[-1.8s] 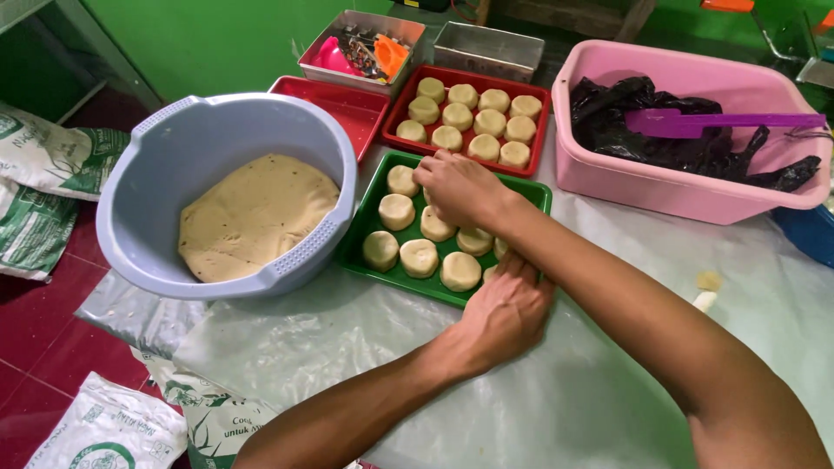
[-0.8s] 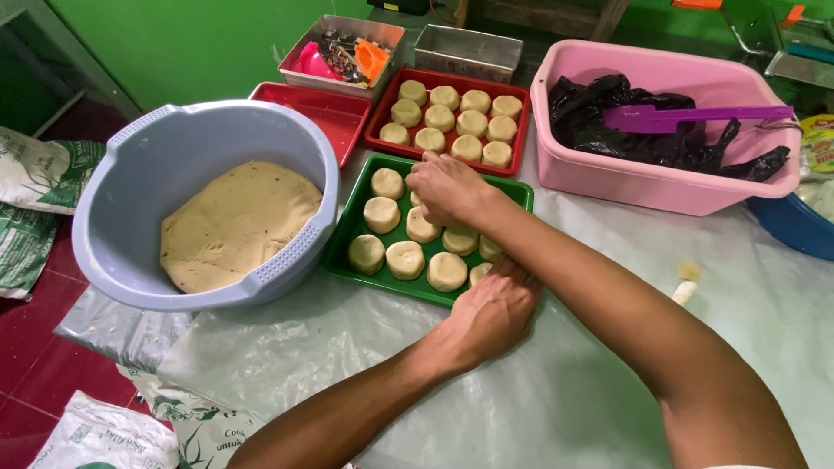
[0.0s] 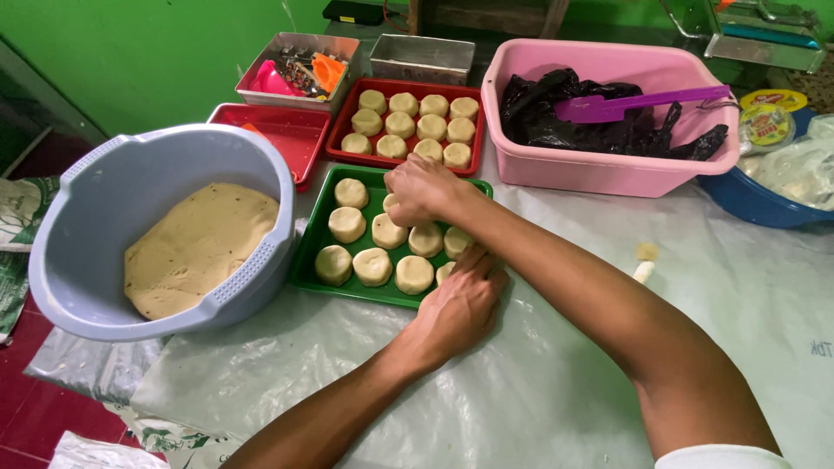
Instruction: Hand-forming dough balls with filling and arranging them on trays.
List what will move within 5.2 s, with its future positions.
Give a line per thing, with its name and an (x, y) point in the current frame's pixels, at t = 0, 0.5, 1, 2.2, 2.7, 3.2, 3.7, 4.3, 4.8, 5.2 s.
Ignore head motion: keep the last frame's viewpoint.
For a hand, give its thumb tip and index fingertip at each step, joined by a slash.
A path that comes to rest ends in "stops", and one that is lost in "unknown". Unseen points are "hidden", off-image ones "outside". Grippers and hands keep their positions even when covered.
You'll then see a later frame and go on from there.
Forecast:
round dough piece: (395, 205) (408, 202) (545, 209) (613, 268) (612, 284) (606, 289) (590, 272) (596, 261) (593, 256) (604, 257)
left hand: (498, 292)/(493, 295) (497, 293)/(507, 280) (502, 241)/(497, 235) (632, 283)/(608, 260) (627, 298)/(602, 244) (616, 281)/(579, 228) (605, 286)/(562, 229) (589, 250)/(571, 221) (593, 258)/(568, 217) (597, 249)/(566, 219)
right hand: (406, 211)/(408, 203) (409, 210)/(415, 202) (559, 200)/(547, 176) (581, 277)/(588, 254) (583, 292)/(584, 255) (578, 300)/(585, 256) (581, 302)/(587, 245) (609, 255)/(590, 239) (607, 257)/(592, 240) (609, 253)/(602, 235)

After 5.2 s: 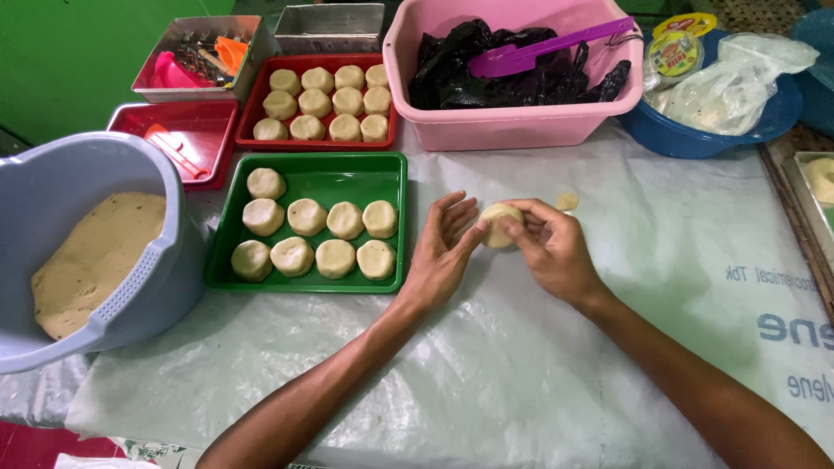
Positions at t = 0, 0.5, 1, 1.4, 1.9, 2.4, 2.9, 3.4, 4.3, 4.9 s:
round dough piece: (500, 225) (483, 214) (487, 237) (502, 256) (500, 257) (497, 255) (501, 256) stops
small white tube cutter: (564, 216) (564, 216) (564, 216) (564, 216) (564, 216) (564, 216) (564, 216) (573, 238) (541, 230) (531, 248)
left hand: (488, 219)/(466, 191) (472, 214)/(479, 207) (503, 255)/(481, 203) (504, 255)/(475, 207) (506, 264)/(481, 214) (509, 274)/(485, 213) (502, 281)/(515, 234) (511, 259)/(510, 221) (515, 273)/(494, 205) (510, 274)/(499, 206)
right hand: (502, 221)/(496, 204) (496, 249)/(486, 185) (487, 251)/(493, 214) (475, 266)/(478, 243) (476, 277)/(482, 247) (481, 277)/(474, 238) (550, 212)/(550, 190) (548, 227)/(571, 221) (526, 229)/(522, 208) (517, 242)/(507, 229)

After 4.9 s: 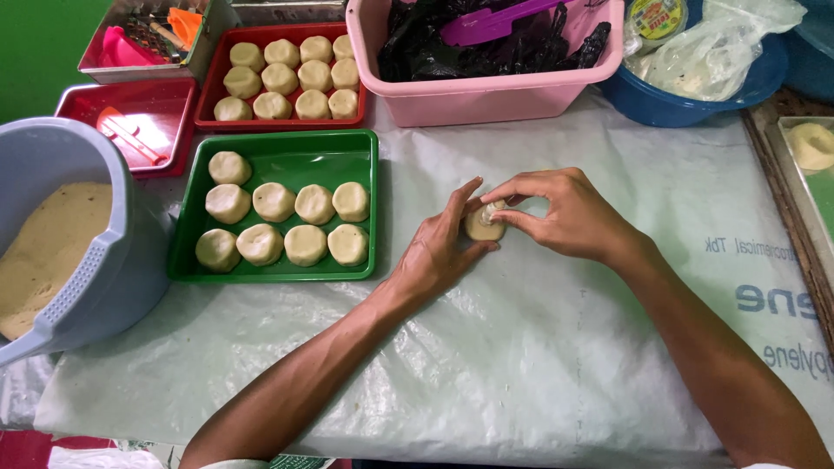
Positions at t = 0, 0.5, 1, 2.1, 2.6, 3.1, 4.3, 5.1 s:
right hand: (498, 215)/(488, 202) (487, 220)/(481, 209) (485, 224)/(482, 214) (483, 220)/(495, 209) (493, 227)/(486, 222) (480, 220)/(499, 212) stops

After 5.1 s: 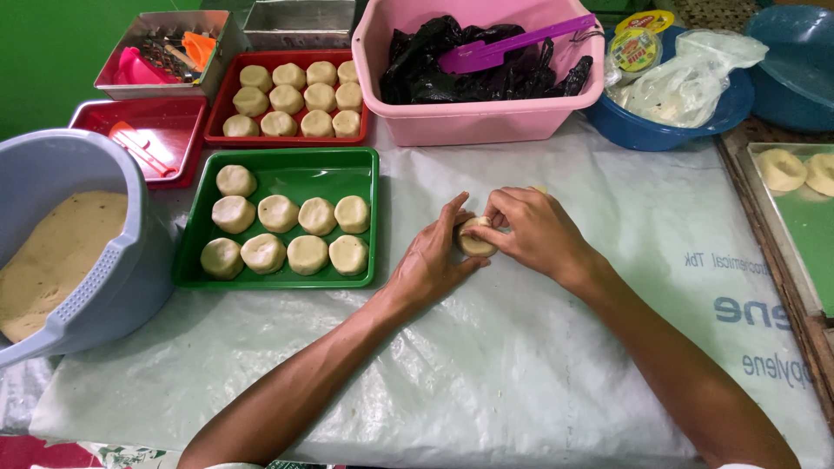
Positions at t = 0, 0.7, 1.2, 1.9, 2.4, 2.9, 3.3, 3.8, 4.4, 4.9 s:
small white tube cutter: (482, 225) (514, 235) (523, 262) (525, 270) stops
left hand: (482, 266)/(467, 196) (491, 267)/(479, 240) (488, 266)/(478, 242) (472, 240)/(472, 218) (480, 250)/(473, 225) (476, 249)/(466, 221) (474, 244)/(462, 220) (466, 233)/(451, 204) (480, 246)/(456, 208) (476, 238)/(460, 228)
right hand: (472, 231)/(492, 221) (516, 230)/(525, 224) (520, 251)/(529, 249) (498, 235)/(488, 221) (517, 235)/(492, 229) (492, 243)/(488, 215) (489, 233)/(484, 213) (487, 221)/(485, 206) (479, 225)/(478, 216) (483, 229)/(482, 225)

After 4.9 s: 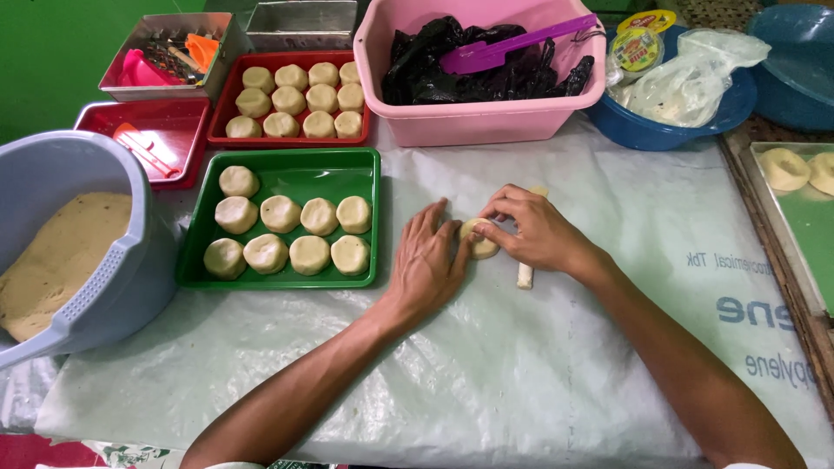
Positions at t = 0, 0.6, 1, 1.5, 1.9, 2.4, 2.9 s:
round dough piece: (478, 238) (483, 242) (503, 218) (782, 164) outside outside outside
left hand: (476, 237)/(459, 227) (469, 275)/(463, 205) (487, 241)/(460, 176) (667, 238)/(654, 190) (832, 306)/outside outside (832, 324)/outside
right hand: (482, 228)/(481, 223) (484, 244)/(479, 234) (507, 209)/(501, 200) (813, 148)/(783, 140) outside outside outside

